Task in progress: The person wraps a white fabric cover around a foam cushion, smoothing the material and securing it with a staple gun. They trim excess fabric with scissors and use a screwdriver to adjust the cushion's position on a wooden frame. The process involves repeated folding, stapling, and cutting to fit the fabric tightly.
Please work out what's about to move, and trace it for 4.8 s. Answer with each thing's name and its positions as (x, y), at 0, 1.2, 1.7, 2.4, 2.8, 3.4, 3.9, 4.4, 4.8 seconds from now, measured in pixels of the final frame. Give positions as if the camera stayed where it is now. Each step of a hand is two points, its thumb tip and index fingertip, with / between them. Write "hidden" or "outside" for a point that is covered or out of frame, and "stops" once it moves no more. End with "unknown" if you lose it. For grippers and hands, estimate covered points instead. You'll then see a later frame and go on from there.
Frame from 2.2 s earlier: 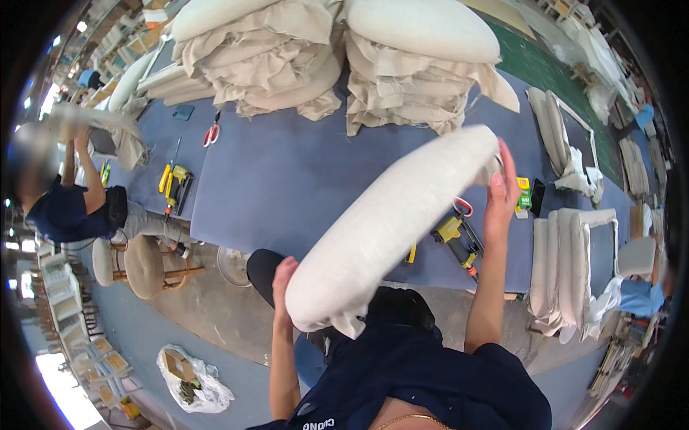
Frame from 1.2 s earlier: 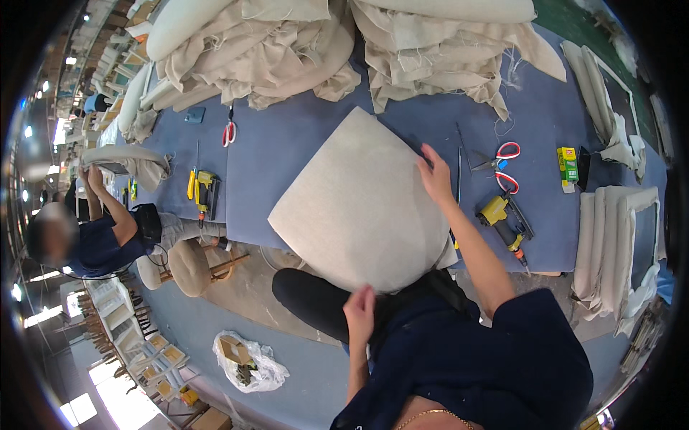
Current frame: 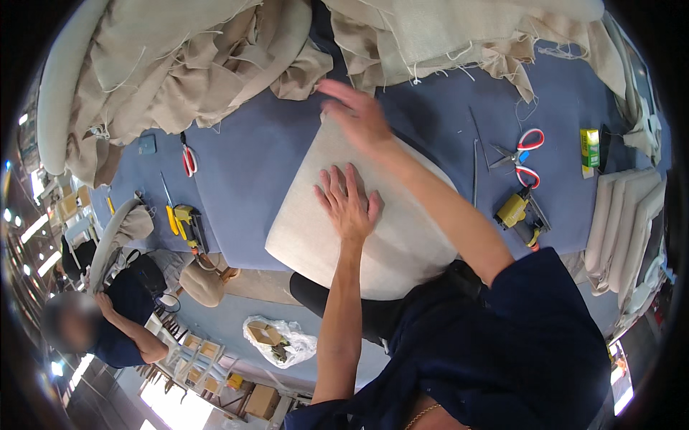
fabric-covered seat cushion: (361, 215) (368, 208) (362, 202) (348, 246) (368, 231) (374, 259) (367, 249) stops
red and white scissors: (520, 158) (520, 158) (520, 158) (520, 158) (524, 149) (556, 258) (445, 323) (444, 323) (443, 316)
left hand: (376, 192)/(347, 167) (302, 173)/(289, 169) (310, 195)/(281, 195) (344, 384)/(272, 401) (366, 308)/(373, 309) (436, 310)/(433, 308) (431, 296)/(428, 293) (428, 301)/(433, 297) (430, 300)/(432, 299)
right hand: (324, 108)/(322, 85) (399, 168)/(412, 154) (449, 191)/(452, 172) (505, 230)/(482, 217) (530, 168)/(533, 145) (552, 255)/(549, 249) (448, 322)/(438, 327) (450, 316)/(437, 331) (448, 308)/(438, 322)

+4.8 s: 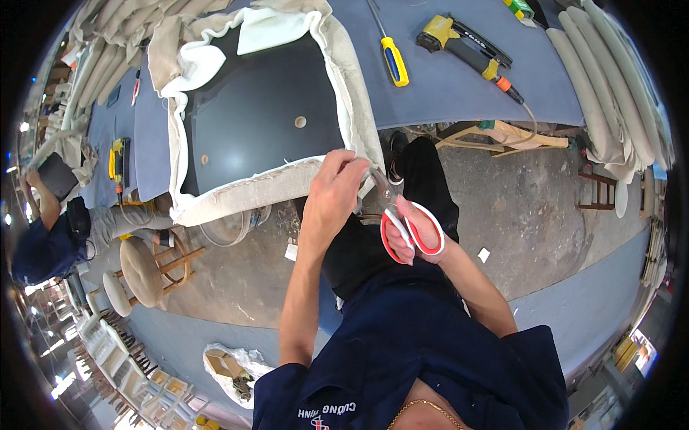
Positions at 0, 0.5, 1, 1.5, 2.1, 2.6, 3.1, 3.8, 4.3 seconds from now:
fabric-covered seat cushion: (266, 116) (265, 113) (266, 110) (263, 110) (265, 105) (259, 115) (259, 115) (260, 106) (263, 93)
red and white scissors: (402, 217) (398, 200) (412, 209) (410, 228) (406, 225) (412, 200) (433, 183) (436, 195) (441, 98)
white padding scrap: hidden hidden hidden hidden (357, 171) (295, 192) (210, 240) hidden hidden
left hand: (360, 169)/(362, 162) (356, 164)/(357, 163) (333, 129)/(335, 131) (360, 179)/(355, 169) (353, 152)/(353, 148) (276, 209)/(289, 204) (213, 246)/(214, 251) (364, 188)/(369, 170) (402, 135)/(406, 120)
right hand: (403, 192)/(398, 237) (398, 172)/(396, 221) (417, 178)/(410, 234) (407, 205)/(404, 253) (411, 200)/(398, 246) (418, 181)/(405, 225) (428, 170)/(422, 197) (420, 190)/(427, 209) (436, 100)/(450, 103)

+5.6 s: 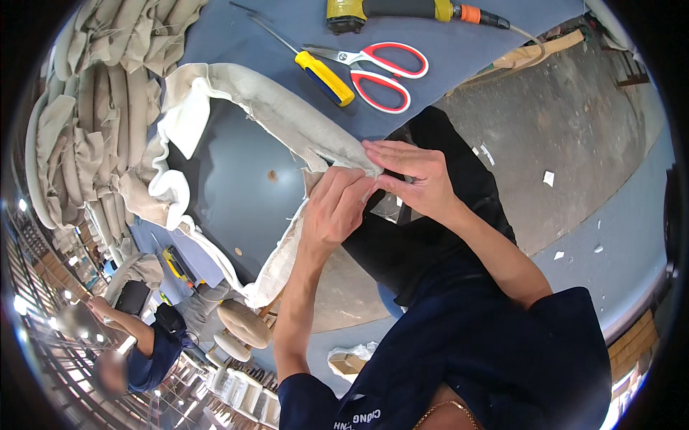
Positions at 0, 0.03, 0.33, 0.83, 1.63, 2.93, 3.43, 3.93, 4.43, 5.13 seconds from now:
fabric-covered seat cushion: (242, 177) (243, 176) (247, 177) (242, 177) (250, 178) (252, 177) (264, 181) (268, 168) (269, 168) (252, 174)
yellow and black staple gun: (393, 11) (393, 11) (393, 11) (393, 11) (393, 11) (393, 11) outside (459, 61) (432, 159) (420, 137)
left hand: (373, 183)/(369, 176) (374, 183)/(369, 176) (369, 164)/(364, 158) (359, 161)/(354, 152) (363, 144)/(355, 142) (368, 129)/(359, 131) (369, 121)/(362, 118) (367, 113)/(360, 110) (358, 111)/(358, 110) (340, 115)/(329, 106)
right hand: (375, 182)/(369, 151) (374, 181)/(369, 152) (373, 172)/(371, 149) (371, 165)/(366, 141) (363, 161)/(364, 131) (376, 136)/(369, 124) (401, 9)/outside (432, 54)/(447, 62) (424, 164)/(431, 164) (393, 162)/(408, 128)

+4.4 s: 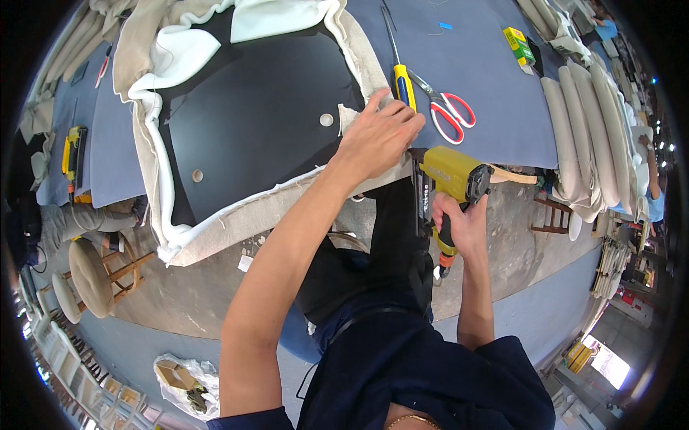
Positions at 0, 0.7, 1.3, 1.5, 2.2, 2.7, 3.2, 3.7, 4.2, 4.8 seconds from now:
fabric-covered seat cushion: (262, 120) (258, 113) (262, 121) (262, 119) (259, 118) (264, 109) (261, 104) (240, 108) (229, 132) (226, 122)
yellow and black staple gun: (447, 193) (449, 177) (483, 85) stops
long yellow-handled screwdriver: (402, 75) (402, 75) (402, 75) (407, 72) (531, 188) (483, 177) (425, 228) (366, 202) (415, 180) (408, 186)
left hand: (409, 133)/(410, 132) (399, 125)/(400, 114) (382, 106)/(380, 82) (387, 102)/(385, 78) (386, 98)/(386, 75) (386, 107)/(389, 82) (169, 154)/(144, 143) (185, 198)/(195, 195) (373, 188)/(377, 169) (384, 188)/(373, 159)
right hand: (439, 194)/(441, 197) (436, 179)/(439, 166) (412, 70)/(423, 66) (398, 68)/(409, 63) (516, 165)/(527, 156) (460, 170)/(465, 156) (409, 234)/(411, 217) (360, 196)/(356, 189) (415, 171)/(412, 155) (404, 203)/(395, 208)

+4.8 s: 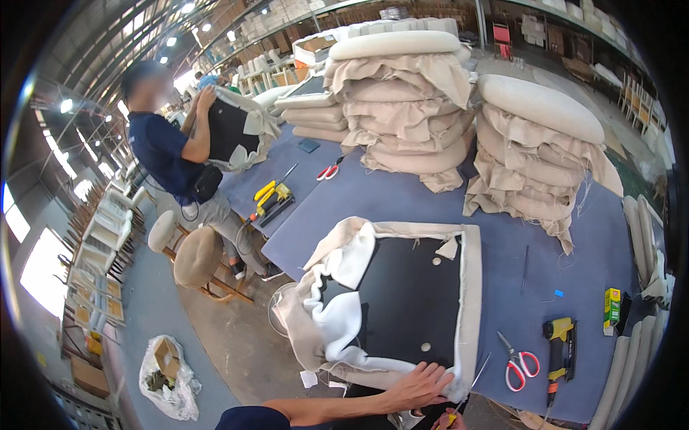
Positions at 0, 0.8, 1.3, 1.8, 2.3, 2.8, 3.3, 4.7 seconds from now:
fabric-covered seat cushion: (388, 301) (482, 247) (481, 189) (496, 150) (489, 130) (488, 127) (492, 130) (532, 169)
long yellow-handled screwdriver: (461, 404) (601, 306) (585, 250) (573, 267) (576, 236) (531, 226) (560, 236) (520, 231)
left hand: (444, 397)/(450, 377) (401, 182)/(409, 209) (494, 204)/(498, 124) (478, 141)/(473, 89) (478, 99)/(472, 83) (465, 107)/(477, 88) (475, 115)/(479, 92) (519, 113)/(516, 101)
right hand: (450, 414)/(442, 414) (579, 308)/(579, 294) (567, 256)/(569, 237) (560, 305)/(559, 286) (563, 292)/(574, 273) (534, 289)/(555, 258) (562, 311)/(587, 266) (502, 247)/(502, 248)

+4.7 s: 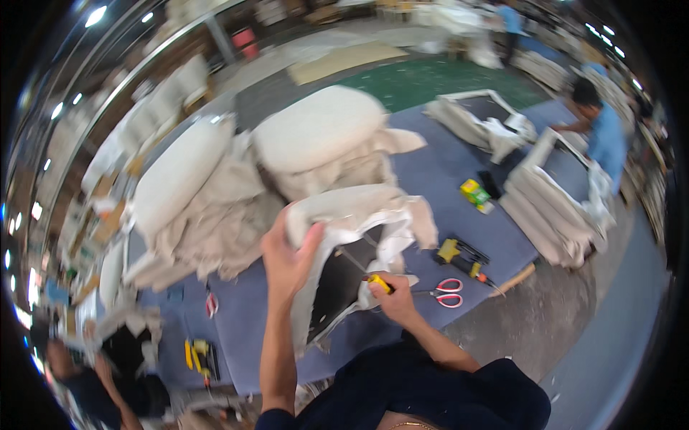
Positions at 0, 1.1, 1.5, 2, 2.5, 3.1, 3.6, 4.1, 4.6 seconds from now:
fabric-covered seat cushion: (353, 258) (318, 250) (318, 246) (326, 261) (336, 270) (363, 285) (329, 276) (318, 273) (355, 246)
long yellow-handled screwdriver: (371, 276) (339, 276) (344, 275) (348, 274) (380, 272) (419, 322) (381, 325) (446, 288) (443, 271)
left hand: (319, 226)/(309, 208) (284, 229)/(273, 214) (277, 219)/(272, 198) (283, 239)/(280, 213) (322, 265)/(317, 232) (392, 268)/(385, 241) (339, 275)/(325, 251) (328, 259)/(320, 235) (361, 238)/(360, 222)
right hand: (368, 286)/(368, 280) (337, 283)/(338, 289) (345, 280)/(347, 293) (344, 281)/(348, 280) (378, 275)/(378, 279) (408, 311)/(423, 345) (378, 306)/(385, 346) (437, 279)/(443, 281) (363, 249)/(378, 244)

